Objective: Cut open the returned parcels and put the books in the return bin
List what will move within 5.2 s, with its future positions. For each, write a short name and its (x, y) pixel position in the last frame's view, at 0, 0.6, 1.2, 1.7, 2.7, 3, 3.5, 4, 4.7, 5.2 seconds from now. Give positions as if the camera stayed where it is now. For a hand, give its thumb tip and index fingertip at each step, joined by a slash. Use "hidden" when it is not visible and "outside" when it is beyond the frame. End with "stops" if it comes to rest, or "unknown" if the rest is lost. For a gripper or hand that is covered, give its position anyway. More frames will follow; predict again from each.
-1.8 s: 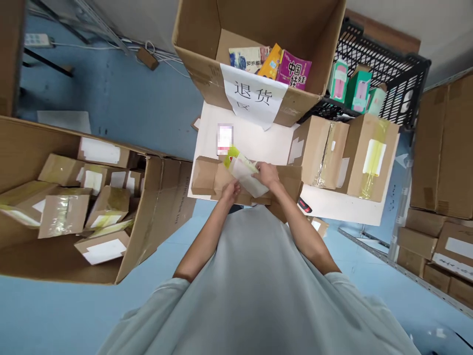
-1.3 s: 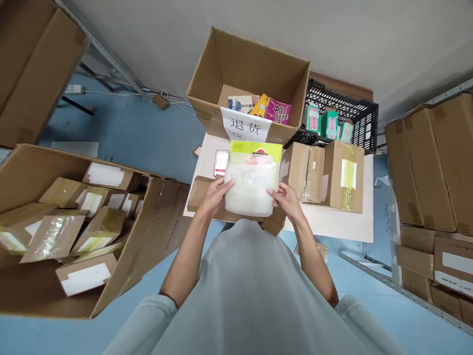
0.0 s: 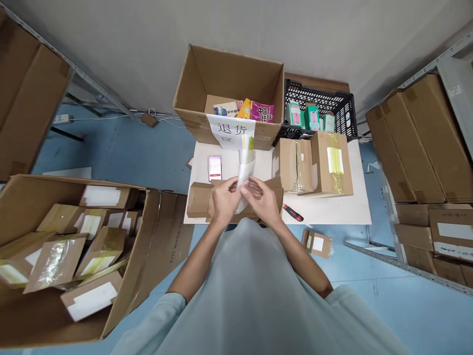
yellow-green picture book: (245, 170) (245, 179) (237, 177) (236, 175) (242, 181) (238, 180) (238, 192) (248, 185) (244, 167) (263, 171)
white foam wrapping sheet: (245, 180) (244, 188) (243, 189) (247, 183) (247, 190) (256, 181) (247, 199) (253, 194) (262, 171) (231, 188)
left hand: (249, 182)/(244, 179) (225, 176)/(218, 171) (224, 174)/(224, 174) (225, 172)/(223, 172) (232, 177)/(227, 176) (245, 188)/(239, 191) (225, 191)/(225, 188) (233, 186)/(221, 180) (244, 185)/(245, 186) (217, 191)/(216, 186)
right hand: (243, 188)/(248, 178) (261, 182)/(259, 183) (273, 173)/(272, 175) (262, 181)/(273, 157) (253, 185)/(257, 190) (243, 199)/(243, 202) (254, 191)/(261, 181) (251, 188)/(254, 189) (245, 195)/(243, 178) (266, 178)/(269, 178)

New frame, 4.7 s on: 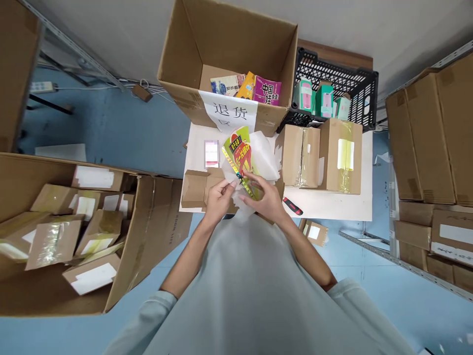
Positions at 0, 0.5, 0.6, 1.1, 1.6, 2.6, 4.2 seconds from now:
yellow-green picture book: (242, 161) (263, 166) (264, 165) (259, 158) (254, 152) (257, 173) (255, 167)
white foam wrapping sheet: (262, 168) (227, 180) (227, 173) (207, 177) stops
left hand: (241, 182)/(242, 181) (213, 183)/(211, 177) (219, 179)/(213, 166) (242, 168)/(245, 163) (262, 183)/(261, 168) (246, 178)/(244, 170) (264, 188)/(264, 179)
right hand: (241, 193)/(240, 174) (266, 175)/(270, 174) (274, 173)/(278, 172) (279, 166)/(284, 160) (263, 165)/(256, 159) (273, 173)/(276, 162) (257, 173)/(255, 171)

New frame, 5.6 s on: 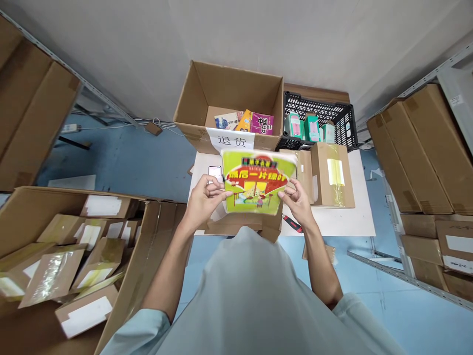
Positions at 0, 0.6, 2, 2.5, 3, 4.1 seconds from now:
yellow-green picture book: (256, 182) (259, 191) (278, 182) (261, 200) hidden (260, 123)
white foam wrapping sheet: (220, 209) (220, 209) (220, 209) (220, 209) (220, 209) (236, 203)
left hand: (234, 194)/(221, 186) (237, 189)/(234, 187) (268, 205)/(270, 198) (250, 201)/(246, 199) (220, 102)/(206, 81) (236, 220)/(237, 221)
right hand: (279, 192)/(280, 179) (279, 194)/(279, 189) (266, 183)/(266, 183) (276, 198)/(277, 195) unknown

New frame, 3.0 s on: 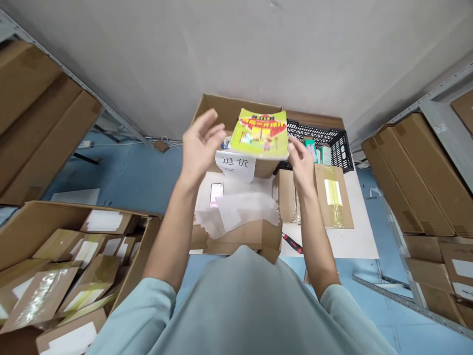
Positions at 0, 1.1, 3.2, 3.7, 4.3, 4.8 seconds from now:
white foam wrapping sheet: (236, 210) (239, 222) (247, 206) (325, 222) outside hidden
opened cardboard parcel box: (236, 237) (236, 237) (236, 234) (322, 278) outside hidden
left hand: (229, 137)/(218, 118) (237, 239)/(238, 240) unknown

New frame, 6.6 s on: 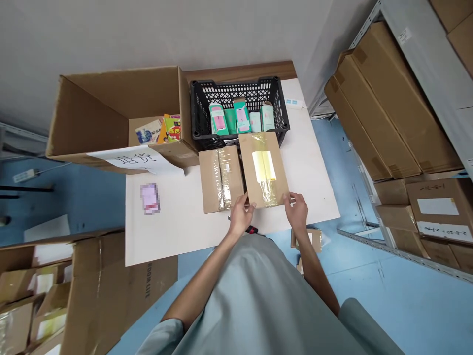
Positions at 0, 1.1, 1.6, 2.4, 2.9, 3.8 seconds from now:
long taped cardboard parcel: (221, 178) (220, 180) (188, 206) (191, 218) (187, 215) (199, 216)
tall yellow-taped cardboard parcel: (263, 169) (280, 166) stops
left hand: (253, 203)/(252, 192) (204, 213)/(204, 207) (154, 227)/(151, 215) (169, 249)/(167, 228) (162, 243)/(164, 230) (171, 246)/(176, 236)
right hand: (286, 195)/(285, 196) (236, 206)/(238, 205) (190, 240)/(193, 238) (222, 237)/(227, 227) (215, 226)/(218, 221) (229, 230)/(228, 227)

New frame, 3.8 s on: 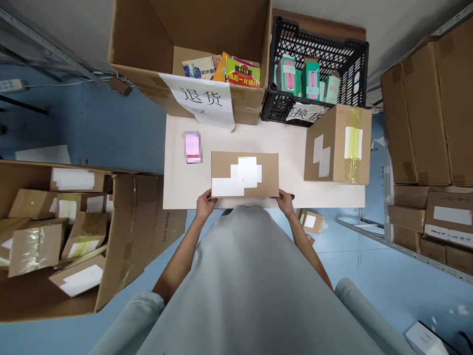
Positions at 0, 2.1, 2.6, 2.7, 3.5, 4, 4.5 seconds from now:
long taped cardboard parcel: (245, 175) (250, 172) (249, 173) (249, 173) (264, 171) (244, 173) (227, 169)
left hand: (217, 197)/(219, 189) (214, 177)/(215, 174) (219, 183)/(217, 181) (219, 185)/(217, 183) (251, 203)/(253, 192) (214, 188)/(211, 186) (191, 188)/(187, 190)

